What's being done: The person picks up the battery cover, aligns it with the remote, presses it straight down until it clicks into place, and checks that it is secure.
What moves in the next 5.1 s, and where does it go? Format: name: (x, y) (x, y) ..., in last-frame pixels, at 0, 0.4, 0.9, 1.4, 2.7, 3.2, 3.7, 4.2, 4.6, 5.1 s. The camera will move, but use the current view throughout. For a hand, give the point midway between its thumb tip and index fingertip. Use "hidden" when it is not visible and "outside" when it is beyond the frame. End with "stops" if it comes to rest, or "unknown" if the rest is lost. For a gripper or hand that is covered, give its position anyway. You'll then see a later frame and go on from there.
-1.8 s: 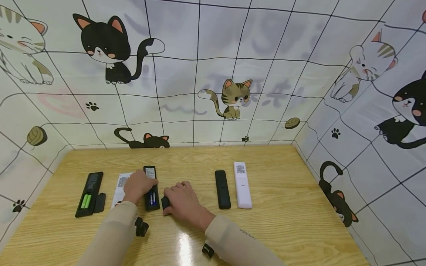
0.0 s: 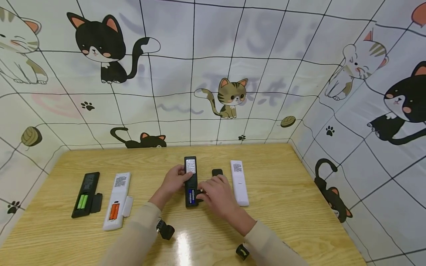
right hand: (200, 193) (203, 192) (202, 191) (200, 191) (200, 191) (200, 191) (200, 192) (202, 187) stops

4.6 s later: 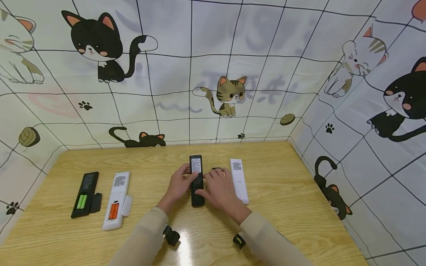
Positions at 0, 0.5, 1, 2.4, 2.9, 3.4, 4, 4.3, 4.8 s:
right hand: (203, 184) (203, 184) (203, 185) (218, 179) (223, 180) (222, 182) (222, 184) (221, 185) (219, 186)

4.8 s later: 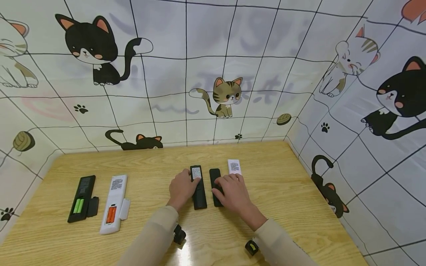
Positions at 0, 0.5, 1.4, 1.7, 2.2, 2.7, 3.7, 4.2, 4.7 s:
left hand: (197, 176) (189, 176) (137, 177) (122, 181) (114, 188) (116, 192) stops
right hand: (217, 187) (214, 188) (186, 194) (170, 200) (146, 207) (131, 209) (128, 207) (130, 210) (128, 204)

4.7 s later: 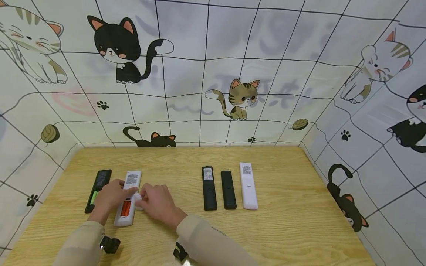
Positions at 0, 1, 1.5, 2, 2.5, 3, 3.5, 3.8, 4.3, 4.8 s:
white remote with orange batteries: (128, 198) (138, 194) (159, 186) (179, 181) (188, 180) stops
white battery cover: (138, 200) (166, 195) (184, 193) (196, 190) (198, 190) (194, 191) (189, 192) stops
left hand: (131, 188) (141, 182) (161, 173) (180, 169) (189, 168) stops
right hand: (141, 200) (165, 192) (182, 189) (195, 186) (199, 186) (195, 187) (190, 190) stops

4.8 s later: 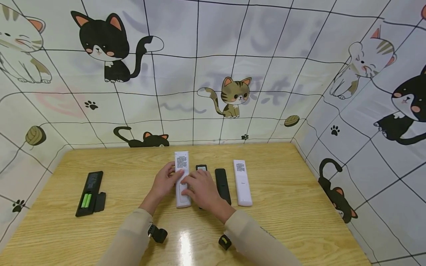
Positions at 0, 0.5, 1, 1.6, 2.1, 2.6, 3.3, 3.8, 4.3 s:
right hand: (184, 188) (185, 186) (189, 182) (189, 183) (189, 184) (189, 184) (189, 185) (191, 183) (200, 184)

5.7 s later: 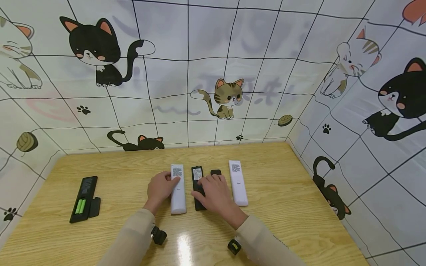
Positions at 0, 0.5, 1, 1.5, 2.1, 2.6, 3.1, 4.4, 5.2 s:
black remote with green batteries: (84, 199) (84, 199) (84, 199) (84, 199) (84, 199) (83, 199) (84, 198) (68, 203) (76, 199)
black battery cover: (95, 207) (95, 207) (95, 207) (95, 207) (95, 207) (95, 207) (95, 207) (96, 209) (109, 215)
left hand: (178, 176) (176, 177) (174, 176) (148, 177) (89, 178) (82, 186) (86, 187) (65, 190) (73, 186)
right hand: (198, 189) (196, 191) (194, 192) (186, 194) (161, 202) (136, 210) (118, 213) (94, 212) (108, 216)

